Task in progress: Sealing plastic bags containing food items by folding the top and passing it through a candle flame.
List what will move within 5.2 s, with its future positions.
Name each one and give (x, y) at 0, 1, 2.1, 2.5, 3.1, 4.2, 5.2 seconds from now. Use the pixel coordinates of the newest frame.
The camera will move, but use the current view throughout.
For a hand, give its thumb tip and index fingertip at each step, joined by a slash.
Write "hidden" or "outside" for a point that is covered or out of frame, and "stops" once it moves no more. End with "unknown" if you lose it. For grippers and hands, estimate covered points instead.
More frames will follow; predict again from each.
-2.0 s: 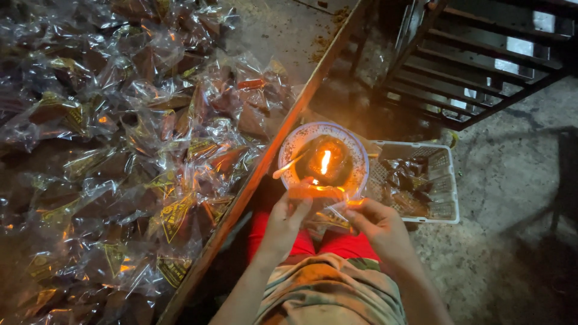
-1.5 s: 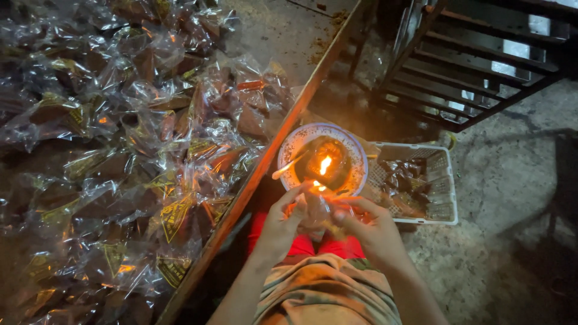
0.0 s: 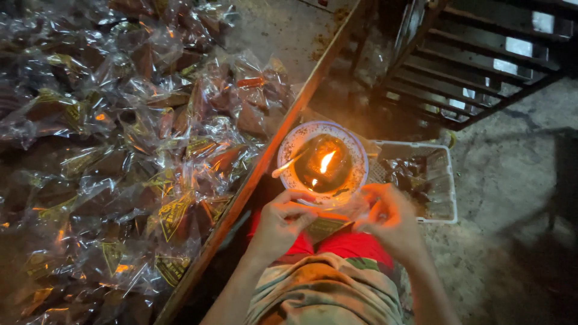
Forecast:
clear bag with brown triangular food: (327, 219) (323, 207) (316, 194) (328, 223) (342, 245) hidden hidden
clear bag with brown triangular food: (224, 161) (224, 161) (224, 161) (224, 161) (224, 161) (312, 194) (329, 202)
left hand: (320, 216)/(320, 216) (305, 201)/(305, 190) (320, 184)/(298, 198) (332, 220)/(333, 212) (325, 253)/(351, 217) (303, 204)/(309, 188) (319, 207)/(320, 209)
right hand: (351, 223)/(366, 192) (338, 206)/(353, 218) (367, 203)/(369, 209) (331, 201)/(335, 206) (335, 240)/(330, 241) (332, 215)/(324, 206) (341, 218)/(347, 197)

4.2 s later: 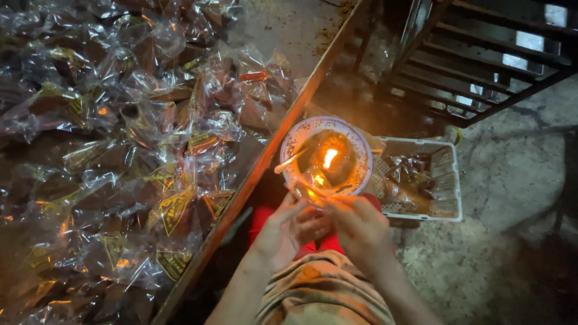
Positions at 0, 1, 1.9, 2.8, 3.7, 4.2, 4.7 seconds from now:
clear bag with brown triangular food: (314, 191) (332, 200) (338, 212) (335, 211) (325, 193) (325, 194) (328, 233)
left hand: (305, 201)/(311, 185) (321, 204)/(323, 207) (326, 219)/(322, 208) (318, 207)/(315, 204) (336, 204)/(328, 217) (331, 199)/(322, 214) (330, 248)/(330, 218)
right hand: (334, 213)/(327, 204) (344, 215)/(350, 195) (372, 206)/(383, 197) (360, 203)/(366, 212) (328, 190)/(328, 190) (328, 178)/(326, 178) (329, 225)/(344, 230)

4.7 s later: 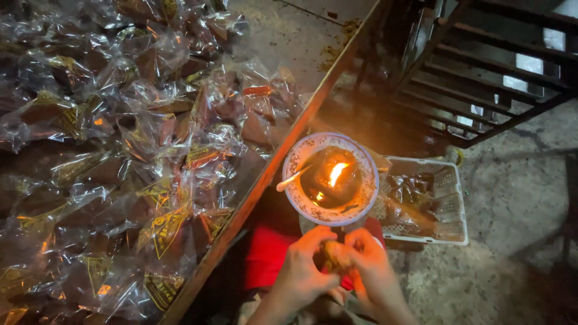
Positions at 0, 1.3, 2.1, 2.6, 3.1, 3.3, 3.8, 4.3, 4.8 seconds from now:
clear bag with brown triangular food: (204, 156) (209, 145) (332, 238) (340, 225) (335, 227) (339, 236) (329, 210) (338, 248) (415, 218)
left hand: (338, 274)/(337, 240) (238, 154)/(214, 139) (318, 235)/(323, 238) (325, 225)/(323, 219) (311, 220)/(319, 220) (354, 246)/(339, 218) (336, 211)/(335, 225) (339, 268)/(337, 233) (273, 187)/(285, 151)
right hand: (336, 248)/(352, 253) (387, 234)/(383, 229) (342, 223)/(332, 231) (350, 241)/(351, 210) (359, 224)/(355, 215) (361, 229)/(356, 225) (385, 219)/(384, 212) (356, 245)/(351, 242) (441, 228)/(418, 225)

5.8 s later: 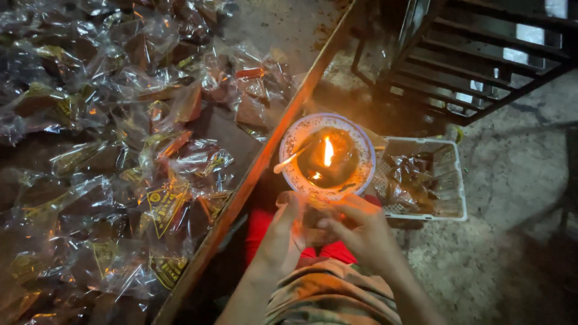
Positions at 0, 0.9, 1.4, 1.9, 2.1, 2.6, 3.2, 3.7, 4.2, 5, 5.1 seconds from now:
clear bag with brown triangular food: (314, 215) (332, 210) (342, 228) (345, 215) (345, 204) (342, 203) (345, 213) (353, 215) (330, 185) (335, 230) (348, 246)
left hand: (293, 195)/(324, 192) (336, 223)/(319, 196) (348, 223)/(339, 228) (335, 215)/(327, 213) (331, 210)/(330, 206) (332, 209)/(331, 199) (349, 219)/(339, 201) (349, 214)/(342, 203) (336, 188)/(339, 208) (343, 249)/(344, 201) (343, 259)/(359, 212)
right hand: (323, 221)/(321, 214) (343, 234)/(349, 197) (352, 225)/(348, 197) (361, 209)/(370, 186) (369, 200)/(371, 201) (346, 217)/(357, 189) (356, 214)/(367, 214) (364, 221)/(381, 226) (384, 205)/(391, 217) (339, 230)/(345, 228) (344, 237)/(341, 236)

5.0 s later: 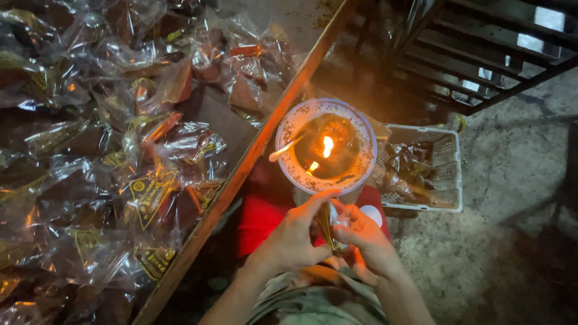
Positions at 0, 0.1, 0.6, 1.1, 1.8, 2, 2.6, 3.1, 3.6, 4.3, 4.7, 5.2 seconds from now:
clear bag with brown triangular food: (331, 226) (343, 242) hidden hidden hidden hidden hidden hidden hidden hidden hidden hidden
clear bag with brown triangular food: (177, 83) (177, 83) (176, 78) (316, 206) (332, 216) (331, 211) (324, 180) (338, 195) (339, 239) hidden hidden hidden
clear bag with brown triangular food: (163, 128) (163, 128) (163, 128) (163, 128) (163, 128) (163, 128) (163, 128) (163, 128) (163, 128) (173, 124) (142, 127) (298, 199)
left hand: (338, 246)/(342, 195) (338, 256)/(356, 208) (195, 80)/(130, 50) (323, 192)/(318, 202) (313, 202)/(317, 195) (305, 201)/(314, 198) (331, 184)/(336, 194) (345, 207)/(328, 212) (333, 244)/(350, 216) (191, 130)/(175, 106) (102, 126)/(97, 107) (268, 151)/(274, 146)
right hand: (334, 226)/(341, 222) (339, 232)/(336, 229) (427, 217)/(408, 217) (339, 223)/(328, 189) (353, 231)/(355, 225) (357, 209)/(352, 199) (402, 192)/(399, 192) (346, 189)/(340, 187) (341, 233)/(321, 219) (409, 205)/(388, 199) (373, 208)/(360, 200) (294, 234)/(312, 191)

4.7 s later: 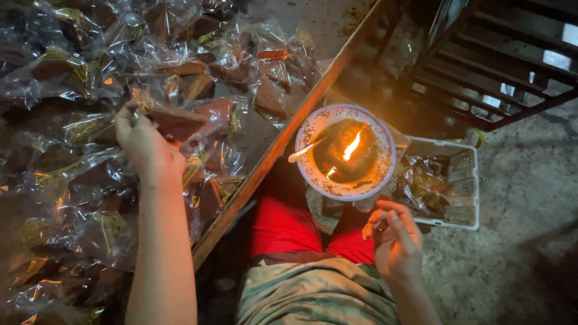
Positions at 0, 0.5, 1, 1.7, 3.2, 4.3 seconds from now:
clear bag with brown triangular food: (175, 122) (321, 199) (350, 195) (360, 240) (356, 218) (362, 215)
left hand: (140, 119)/(137, 101) (294, 150)/(299, 148) (328, 195)/(332, 195) (338, 237)/(342, 239) (336, 215)/(336, 218) (366, 227)/(355, 199)
right hand: (393, 214)/(379, 206) (316, 233)/(336, 192) (353, 220)/(365, 197) (388, 205)/(372, 218) (367, 243)/(385, 208) (367, 216)/(379, 222)

